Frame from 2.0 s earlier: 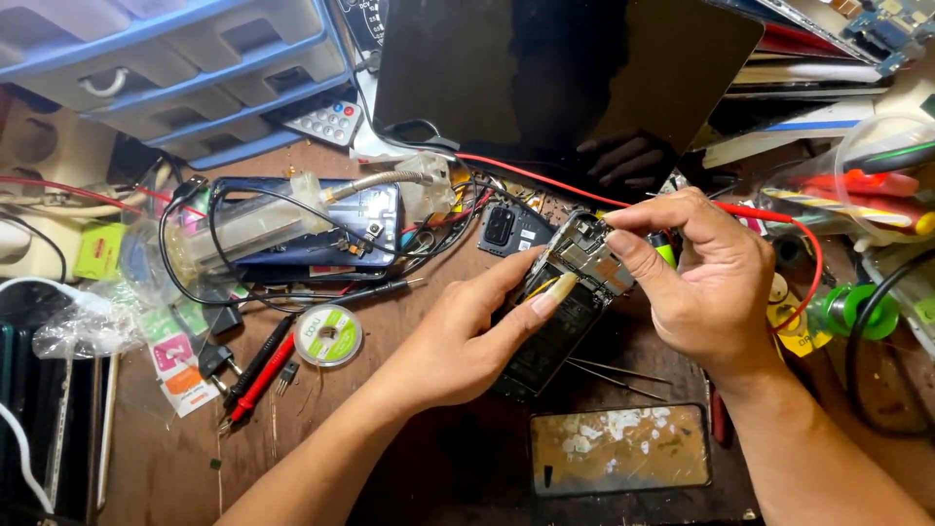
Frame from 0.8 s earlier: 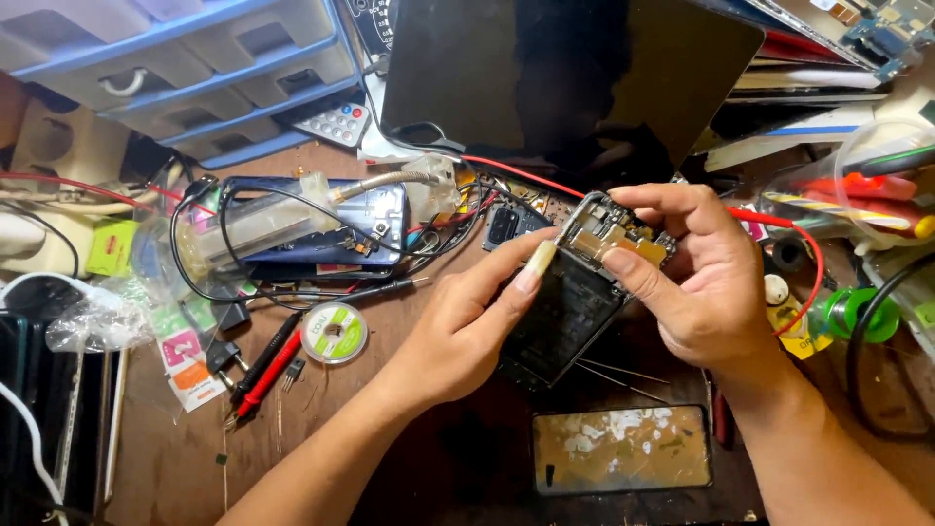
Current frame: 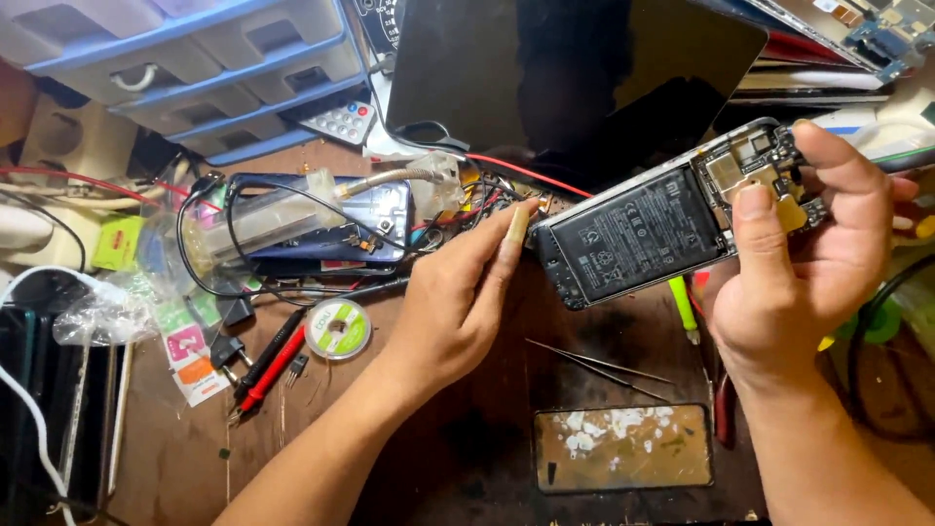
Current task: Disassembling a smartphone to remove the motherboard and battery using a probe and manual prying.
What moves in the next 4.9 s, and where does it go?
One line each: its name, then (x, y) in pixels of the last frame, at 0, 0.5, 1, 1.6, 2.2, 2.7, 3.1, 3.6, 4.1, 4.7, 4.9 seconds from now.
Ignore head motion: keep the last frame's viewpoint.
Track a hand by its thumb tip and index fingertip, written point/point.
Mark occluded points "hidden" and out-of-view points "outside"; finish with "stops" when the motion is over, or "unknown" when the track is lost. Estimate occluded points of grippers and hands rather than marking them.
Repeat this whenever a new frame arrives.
opened smartphone with black battery: (665, 219) (640, 237) (572, 302) (576, 290) stops
phone motherboard with metal shields: (760, 184) (729, 191) (615, 246) (608, 226) (597, 225) (595, 234) (601, 231) (608, 222) (603, 229) (595, 232) (594, 235)
left hand: (515, 244)/(534, 204) (482, 232)/(509, 199) (570, 313)/(576, 250) (572, 332)/(575, 232) (563, 314)/(568, 230) (558, 298)/(559, 233) (559, 298)/(562, 236) (556, 300)/(556, 239) (562, 295)/(562, 240) stops
right hand: (752, 200)/(812, 140) (719, 204)/(765, 145) (613, 256)/(621, 205) (607, 239)/(612, 189) (627, 222)/(614, 192) (630, 228)/(619, 194) (643, 223)/(639, 210) (656, 215)/(645, 206) (646, 219)/(637, 208) (633, 227)/(628, 206) (630, 229)/(624, 216)

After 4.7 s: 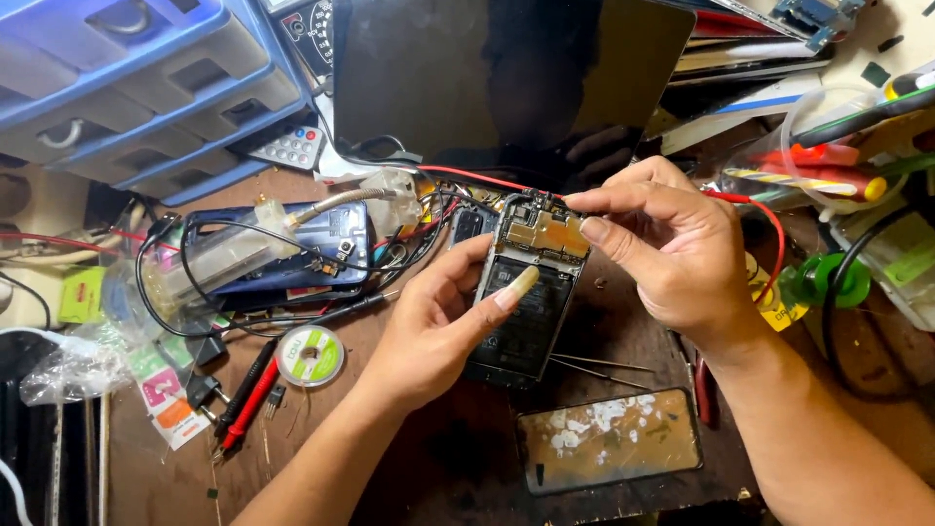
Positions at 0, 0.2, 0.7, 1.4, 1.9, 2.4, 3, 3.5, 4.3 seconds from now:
opened smartphone with black battery: (529, 295) (529, 294) (529, 294) (529, 293) (528, 293) (529, 293) (527, 292) (531, 297) (482, 268)
phone motherboard with metal shields: (546, 229) (547, 233) (548, 234) (547, 237) (547, 235) (548, 239) (543, 233) (551, 239) (465, 201)
left hand: (514, 293)/(520, 236) (513, 292)/(517, 239) (509, 290)/(513, 239) (513, 290)/(516, 237) (510, 290)/(514, 237) (511, 293)/(506, 240) (507, 286)/(509, 239) (509, 293)/(508, 243) (407, 233)/(497, 211)
right hand: (583, 220)/(575, 200) (581, 222)/(573, 211) (581, 221)/(576, 203) (578, 225)/(569, 209) (581, 220)/(575, 210) (579, 226)/(565, 216) (563, 243)/(567, 191) (556, 243)/(557, 203) (540, 267)/(553, 229)

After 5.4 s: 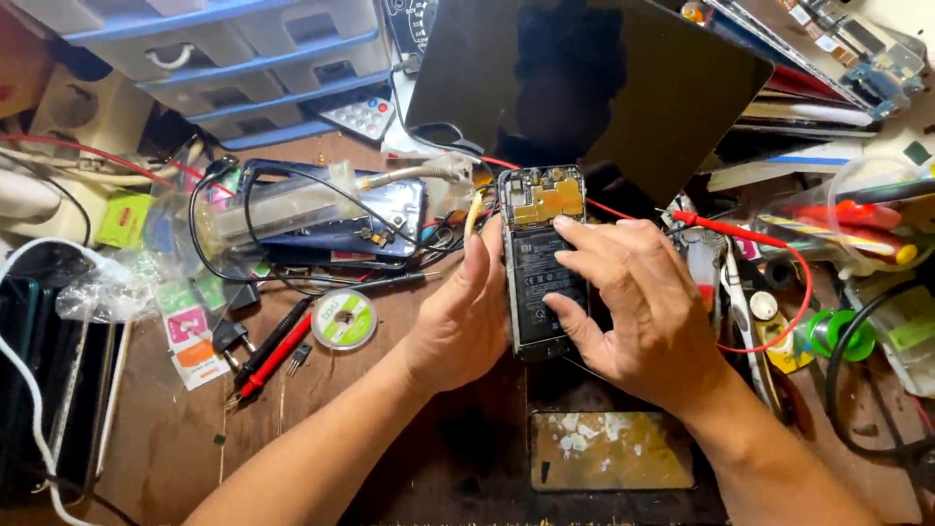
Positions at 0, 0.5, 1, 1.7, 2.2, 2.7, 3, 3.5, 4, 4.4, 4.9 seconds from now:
opened smartphone with black battery: (546, 264) (554, 262) (555, 262) (554, 269) (553, 269) (542, 255) (551, 266) (587, 299) (580, 297) (572, 284) (549, 257)
phone motherboard with metal shields: (544, 197) (550, 194) (554, 193) (553, 201) (552, 202) (535, 187) (550, 197) (606, 239) (598, 237) (587, 223) (553, 194)
left hand: (475, 235)/(557, 203) (473, 244)/(558, 199) (453, 240)/(561, 198) (461, 252)/(560, 208) (462, 263)/(556, 210) (420, 226)/(542, 198) (437, 238)/(559, 200) (500, 263)/(588, 230) (492, 255)/(577, 228) (484, 243)/(583, 216) (450, 226)/(556, 191)
right hand: (548, 291)/(563, 254) (557, 286)/(561, 251) (567, 289)/(577, 250) (571, 286)/(586, 258) (571, 283)/(580, 253) (551, 292)/(570, 239) (603, 287)/(628, 236) (603, 264)/(641, 195) (598, 263)/(615, 206) (602, 254)/(625, 181) (584, 263)/(608, 198)

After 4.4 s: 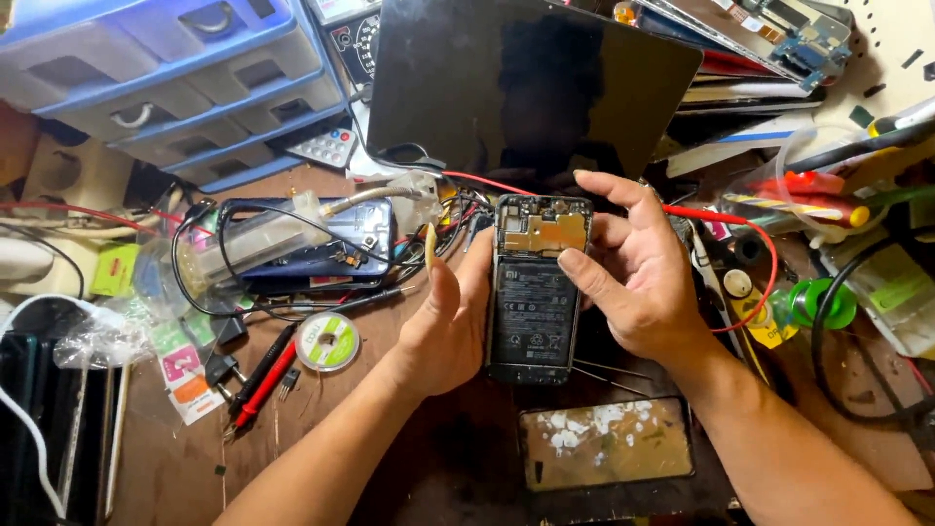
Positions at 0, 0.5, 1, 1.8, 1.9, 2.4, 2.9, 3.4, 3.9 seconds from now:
opened smartphone with black battery: (536, 289) (512, 266) (518, 273) (521, 274) (519, 272) (522, 262) (518, 267) (553, 258) (559, 237)
phone motherboard with metal shields: (544, 229) (508, 205) (519, 211) (522, 214) (520, 213) (501, 200) (490, 206) (518, 202) (527, 180)
left hand: (437, 261)/(542, 222) (405, 248)/(513, 202) (416, 251)/(521, 206) (419, 259)/(522, 209) (414, 260)/(519, 208) (394, 277)/(512, 204) (388, 281)/(512, 215) (434, 339)/(516, 217) (458, 315)/(499, 223)
right hand: (563, 257)/(579, 184) (549, 267)/(564, 203) (546, 270)/(571, 179) (551, 268)/(576, 183) (549, 271)/(578, 182) (522, 315)/(558, 198) (498, 366)/(540, 207) (549, 321)/(585, 201) (547, 301)/(591, 188)

